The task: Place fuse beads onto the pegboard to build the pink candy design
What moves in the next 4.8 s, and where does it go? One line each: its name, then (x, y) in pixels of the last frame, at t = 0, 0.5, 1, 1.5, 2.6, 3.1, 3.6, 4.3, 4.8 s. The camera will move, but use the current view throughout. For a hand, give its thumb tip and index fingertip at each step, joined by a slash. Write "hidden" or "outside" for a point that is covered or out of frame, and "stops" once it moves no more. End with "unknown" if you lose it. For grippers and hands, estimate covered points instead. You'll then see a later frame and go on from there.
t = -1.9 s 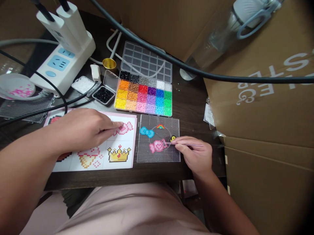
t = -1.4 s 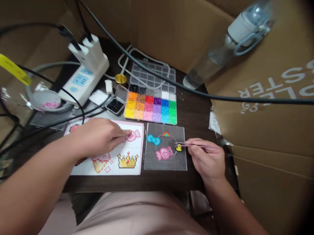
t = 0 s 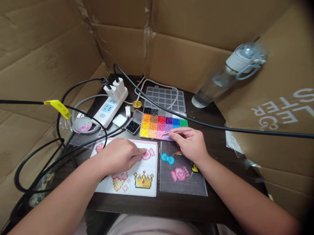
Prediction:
pink tweezers: (178, 133) (178, 133) (227, 138) (214, 175) (210, 176) (214, 175) (194, 133) (178, 132) (177, 132)
right hand: (170, 132)/(168, 134) (170, 132)/(169, 134) (208, 136)/(204, 137) (204, 172)/(201, 174) (199, 172)/(196, 174) (203, 172)/(200, 173) (184, 133)/(183, 134) (169, 131)/(168, 134) (169, 131)/(168, 134)

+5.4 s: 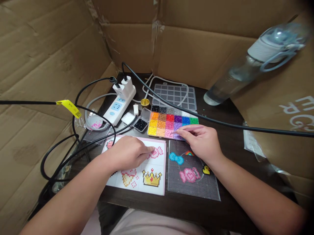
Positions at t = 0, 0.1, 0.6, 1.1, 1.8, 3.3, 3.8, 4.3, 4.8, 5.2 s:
pink tweezers: (187, 131) (187, 131) (195, 130) (228, 155) (230, 183) (227, 182) (212, 142) (188, 132) stops
right hand: (178, 129)/(178, 132) (178, 130)/(178, 132) (183, 128)/(182, 131) (208, 150)/(206, 154) (217, 177)/(212, 178) (216, 177)/(212, 178) (201, 140)/(200, 141) (180, 131)/(179, 133) stops

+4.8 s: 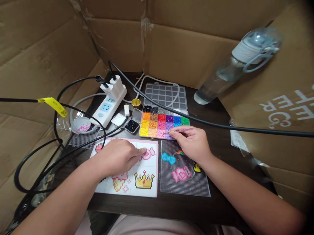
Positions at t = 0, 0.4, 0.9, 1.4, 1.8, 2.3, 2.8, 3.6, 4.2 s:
pink tweezers: (179, 131) (178, 132) (178, 131) (177, 131) (177, 131) (176, 131) (176, 132) (223, 141) (220, 181)
right hand: (170, 131)/(169, 134) (170, 130)/(169, 133) (169, 130)/(167, 132) (169, 130)/(168, 132) (170, 130)/(169, 132) (169, 130)/(168, 132) (168, 130)/(168, 133) (206, 137)/(203, 140) (209, 177)/(206, 179)

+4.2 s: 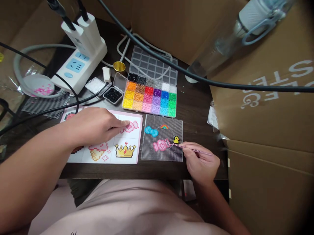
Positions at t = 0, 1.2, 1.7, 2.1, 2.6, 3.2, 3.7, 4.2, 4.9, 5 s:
pink tweezers: (192, 149) (190, 150) (200, 124) (166, 104) (164, 105) (165, 105) (205, 115) (192, 147) stops
right hand: (184, 146)/(181, 148) (180, 147)/(178, 148) (186, 122)/(185, 122) (158, 102)/(156, 104) (156, 103)/(154, 106) (156, 103)/(155, 106) (186, 112)/(184, 115) (184, 144)/(181, 146) (181, 144)/(179, 146) (181, 144)/(178, 146)

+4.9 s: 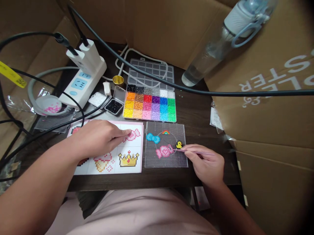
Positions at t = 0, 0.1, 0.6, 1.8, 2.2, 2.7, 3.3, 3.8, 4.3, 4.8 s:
pink tweezers: (194, 151) (194, 152) (194, 151) (165, 112) (163, 112) (163, 112) (163, 112) (196, 122) (195, 152) (193, 152)
right hand: (185, 149)/(182, 151) (184, 149)/(182, 152) (184, 151)/(183, 153) (156, 111)/(155, 113) (154, 111)/(153, 113) (154, 111)/(153, 113) (154, 111)/(153, 113) (183, 121)/(180, 124) (185, 150)/(183, 152) (184, 150)/(182, 152)

